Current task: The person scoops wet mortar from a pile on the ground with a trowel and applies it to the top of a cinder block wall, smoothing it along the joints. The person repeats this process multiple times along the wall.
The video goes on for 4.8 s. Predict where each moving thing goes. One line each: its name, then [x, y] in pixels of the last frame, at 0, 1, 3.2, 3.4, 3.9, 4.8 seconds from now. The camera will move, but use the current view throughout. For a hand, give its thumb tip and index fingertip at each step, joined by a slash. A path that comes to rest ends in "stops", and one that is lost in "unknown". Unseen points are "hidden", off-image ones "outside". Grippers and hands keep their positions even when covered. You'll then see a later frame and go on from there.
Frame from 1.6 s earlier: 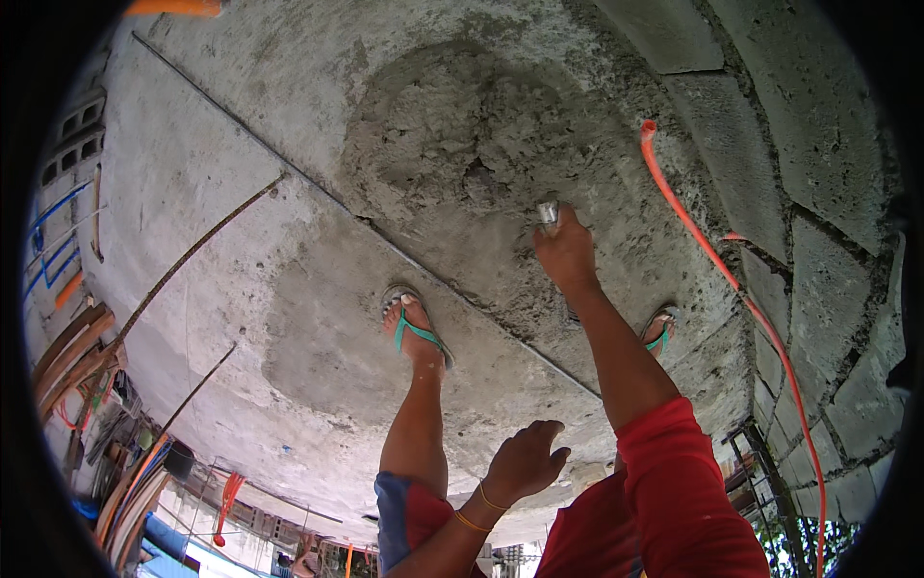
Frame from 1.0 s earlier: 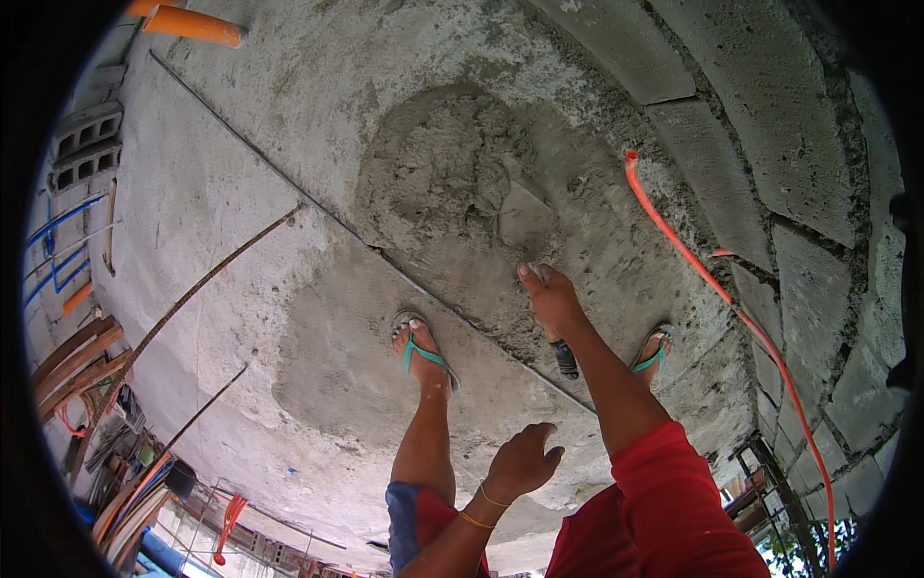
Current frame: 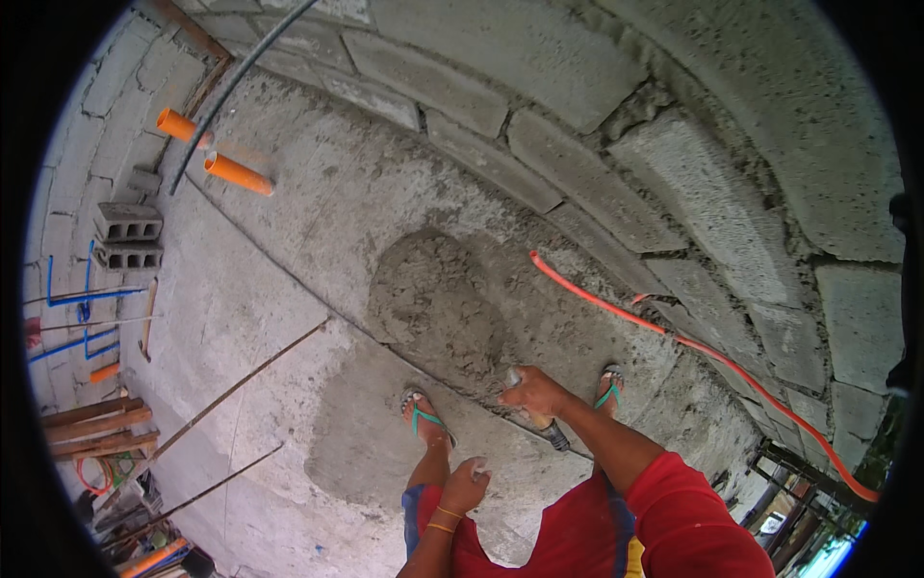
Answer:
metal masonry trowel with wooden handle: [507, 374] hidden [498, 345] [464, 343] [475, 344] [461, 352]
left hand: [487, 474]/[482, 462] [423, 497]/[419, 487] [471, 482]/[468, 470] [469, 479]/[465, 466] [470, 478]/[466, 467] [458, 477]/[453, 465]

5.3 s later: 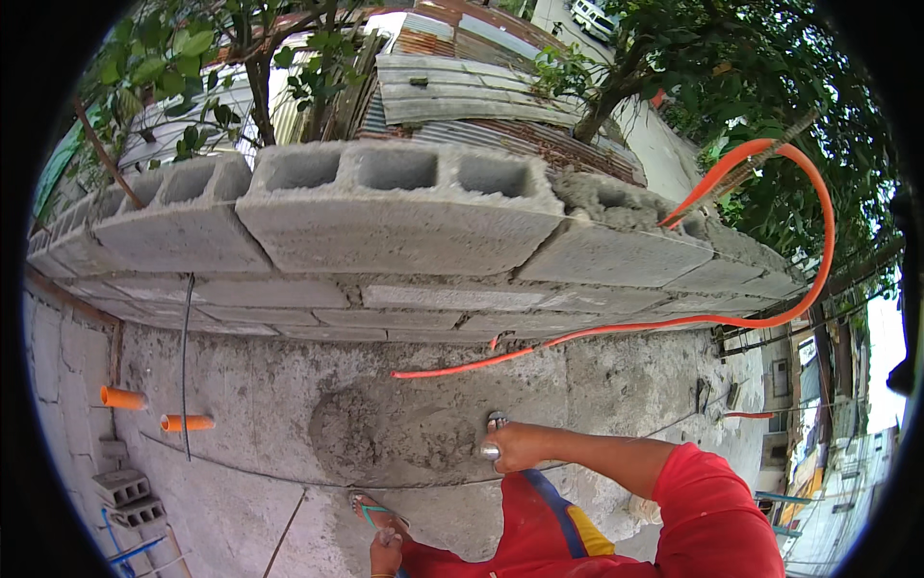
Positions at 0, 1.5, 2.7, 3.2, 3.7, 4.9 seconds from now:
metal masonry trowel with wooden handle: [482, 449] [725, 278] [368, 388] [426, 429] [390, 444] [741, 241]
left hand: [395, 535]/[393, 530] [344, 529]/[344, 524] [402, 567]/[378, 560] [389, 554]/[365, 547] [405, 562]/[380, 553] [403, 505]/[395, 504]
right hand: [498, 467]/[492, 452] [720, 325]/[729, 307] [385, 406]/[384, 396] [430, 442]/[431, 433] [397, 455]/[397, 448] [754, 263]/[749, 254]

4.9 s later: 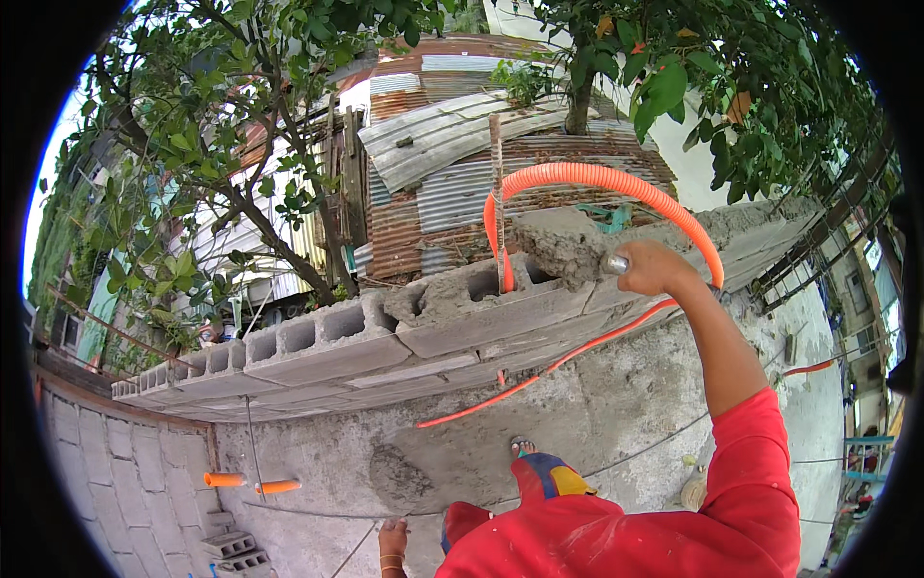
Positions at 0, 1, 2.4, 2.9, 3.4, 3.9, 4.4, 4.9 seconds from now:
metal masonry trowel with wooden handle: [603, 262] [586, 274] [587, 269] [555, 262] [506, 452] [391, 434] [412, 475] [444, 463]
left hand: [403, 520]/[402, 520] [404, 542]/[405, 542] [409, 543]/[410, 543] [415, 559]/[417, 558] [418, 557]/[411, 554] [419, 569]/[403, 565] [410, 558]/[398, 555] [411, 557]/[399, 554]
right hand: [626, 281]/[624, 269] [604, 299]/[620, 291] [621, 294]/[612, 276] [597, 273]/[580, 260] [511, 480]/[514, 470] [407, 441]/[403, 435] [417, 483]/[428, 479] [447, 472]/[451, 465]

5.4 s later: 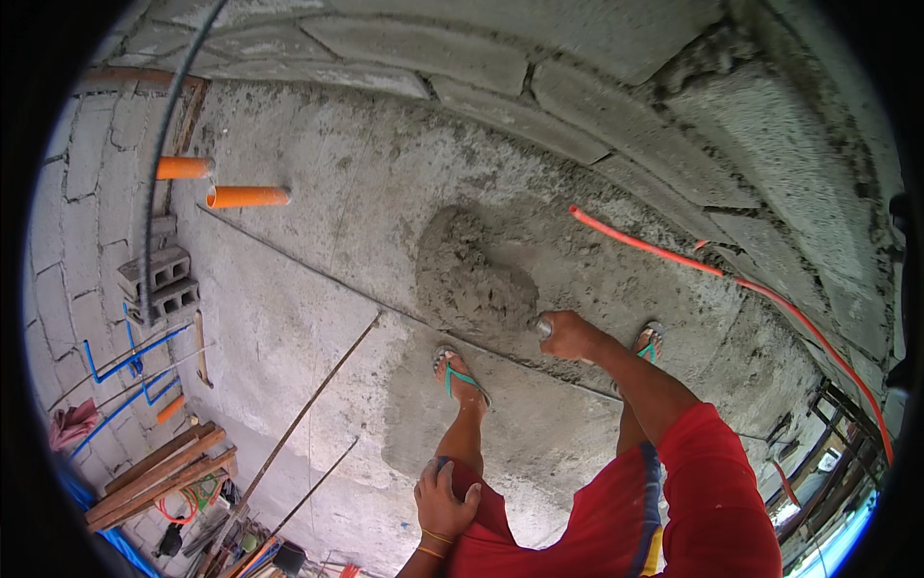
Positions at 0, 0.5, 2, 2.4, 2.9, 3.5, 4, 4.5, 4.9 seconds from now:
metal masonry trowel with wooden handle: [531, 321] [837, 504] hidden hidden hidden hidden hidden hidden hidden
left hand: [476, 490]/[449, 466] [467, 449]/[461, 438] [695, 404]/[667, 376] unknown
right hand: [543, 347]/[545, 331] [819, 544]/[823, 523] unknown

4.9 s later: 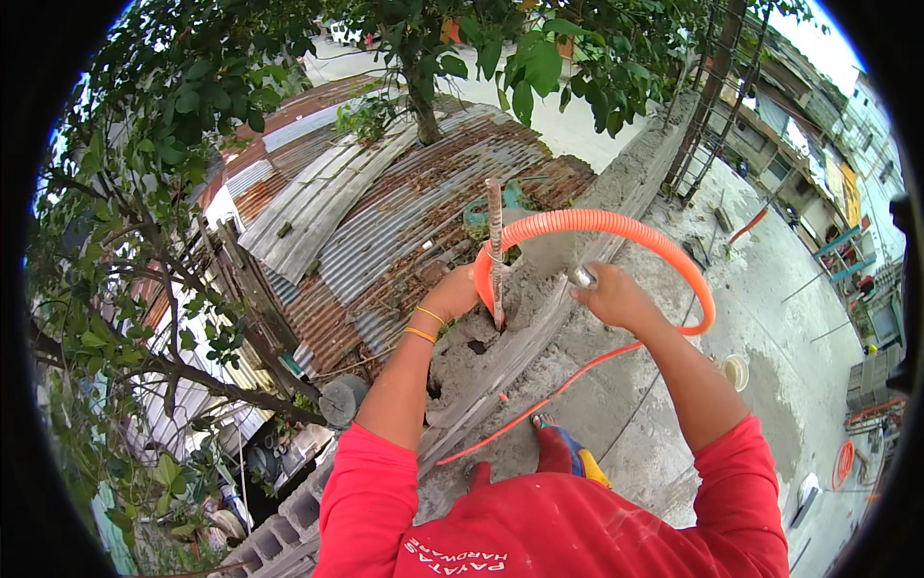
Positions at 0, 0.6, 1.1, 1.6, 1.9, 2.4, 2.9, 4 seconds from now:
metal masonry trowel with wooden handle: [569, 269] [562, 346] [523, 416] [506, 413] [509, 399] [481, 452] [495, 389] [595, 345]
left hand: [494, 281]/[500, 276] [511, 285]/[516, 288] [474, 326]/[476, 322] [423, 389]/[429, 376] [411, 393]/[412, 366] [409, 412]/[410, 384] [396, 427]/[392, 398] [394, 458]/[385, 441]
right hand: [578, 291]/[590, 276] [579, 383]/[581, 366] [516, 457]/[541, 438] [507, 466]/[529, 439] [513, 450]/[530, 423] [482, 497]/[503, 472] [504, 446]/[513, 407] [611, 377]/[614, 355]

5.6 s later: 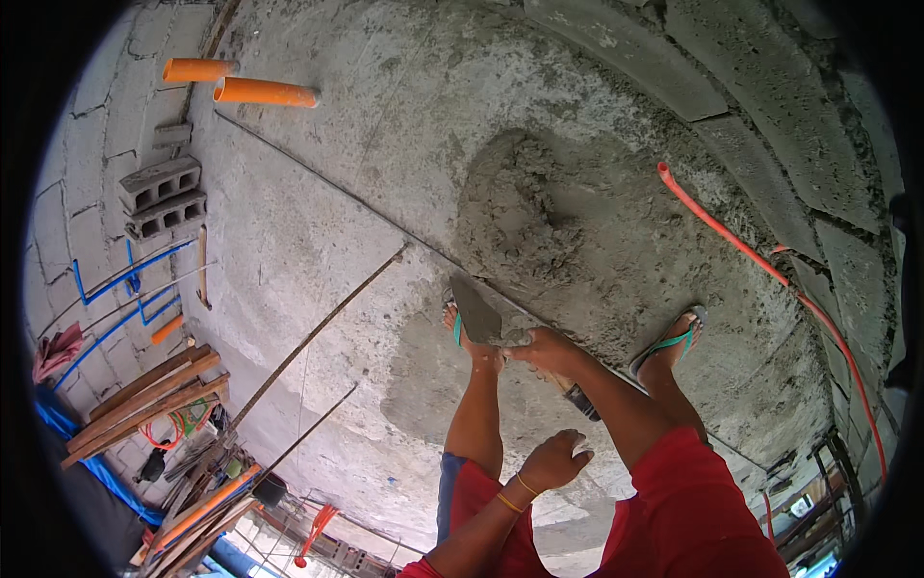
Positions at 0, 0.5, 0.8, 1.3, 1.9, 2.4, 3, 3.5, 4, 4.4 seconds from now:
metal masonry trowel with wooden handle: [497, 341] [537, 276] [562, 313] [604, 328] [610, 284] [594, 321] [591, 304] [585, 313] [627, 287] [630, 271]
left hand: [590, 454]/[580, 438] [602, 428]/[593, 402] [604, 431]/[595, 404] [598, 429]/[590, 408] [581, 427]/[575, 402] [561, 453]/[552, 436] [563, 452]/[558, 433] [570, 453]/[567, 429] stops
right hand: [509, 358]/[526, 346] [525, 283]/[552, 279] [560, 320]/[578, 321] [603, 348]/[618, 331] [590, 309]/[610, 299] [568, 338]/[587, 326] [574, 337]/[588, 324] [575, 332]/[586, 320] [606, 296]/[613, 294] [607, 291]/[619, 284]

